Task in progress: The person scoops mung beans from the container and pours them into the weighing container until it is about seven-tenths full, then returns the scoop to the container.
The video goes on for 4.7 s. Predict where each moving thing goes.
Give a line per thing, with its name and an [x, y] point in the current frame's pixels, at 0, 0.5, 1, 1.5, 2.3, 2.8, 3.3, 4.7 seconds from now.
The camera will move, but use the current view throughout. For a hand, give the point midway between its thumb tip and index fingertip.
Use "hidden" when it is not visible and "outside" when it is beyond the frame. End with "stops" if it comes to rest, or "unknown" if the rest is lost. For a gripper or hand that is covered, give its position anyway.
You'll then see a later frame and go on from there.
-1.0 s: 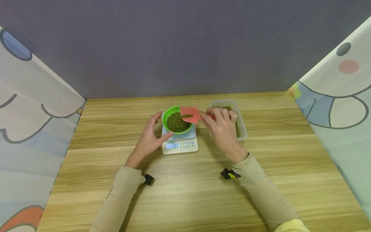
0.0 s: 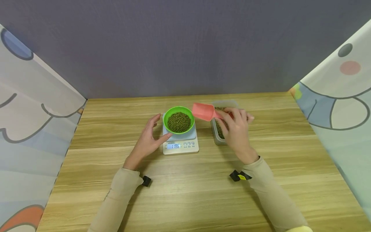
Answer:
pink plastic scoop: [209, 113] [226, 114] [233, 119] [233, 124] [232, 123] [230, 121] stops
left hand: [163, 125] [161, 127] [158, 129] stops
right hand: [217, 115] [235, 118] [243, 123] [242, 126] [239, 125] [235, 123] [232, 122] [235, 124]

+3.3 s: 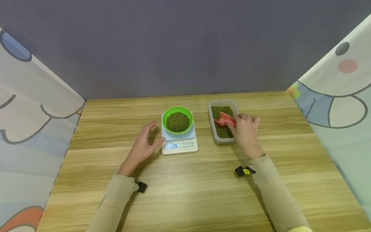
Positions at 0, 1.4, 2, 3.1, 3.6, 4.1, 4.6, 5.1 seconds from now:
pink plastic scoop: [227, 119] [228, 118] [228, 118] [213, 113] [199, 113] [196, 114] [195, 114] [198, 115]
right hand: [231, 122] [234, 123] [235, 123] [221, 118] [206, 116] [202, 115] [201, 114] [206, 115]

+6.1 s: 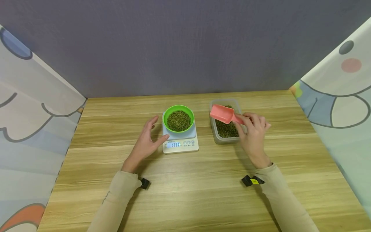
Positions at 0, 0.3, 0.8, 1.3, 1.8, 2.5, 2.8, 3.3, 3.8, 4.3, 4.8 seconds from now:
pink plastic scoop: [227, 115] [231, 116] [233, 120] [233, 123] [230, 121] [227, 118] [227, 117] [227, 117] [229, 117] [229, 116] [230, 113]
right hand: [237, 118] [241, 120] [243, 124] [242, 125] [237, 123] [233, 120] [233, 119] [233, 119] [236, 120] [237, 121] [241, 117]

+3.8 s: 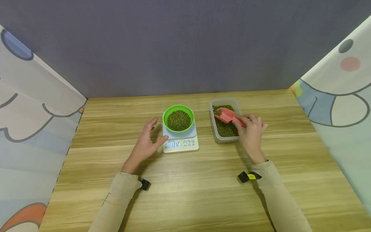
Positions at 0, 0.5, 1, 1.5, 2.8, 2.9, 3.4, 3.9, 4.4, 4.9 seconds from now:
pink plastic scoop: [228, 116] [229, 116] [230, 112] [217, 111] [194, 114] [194, 114] [194, 115] [196, 115] [208, 112] [221, 110]
right hand: [236, 120] [237, 120] [240, 117] [227, 115] [200, 114] [200, 114] [200, 114] [203, 114] [216, 114] [229, 114]

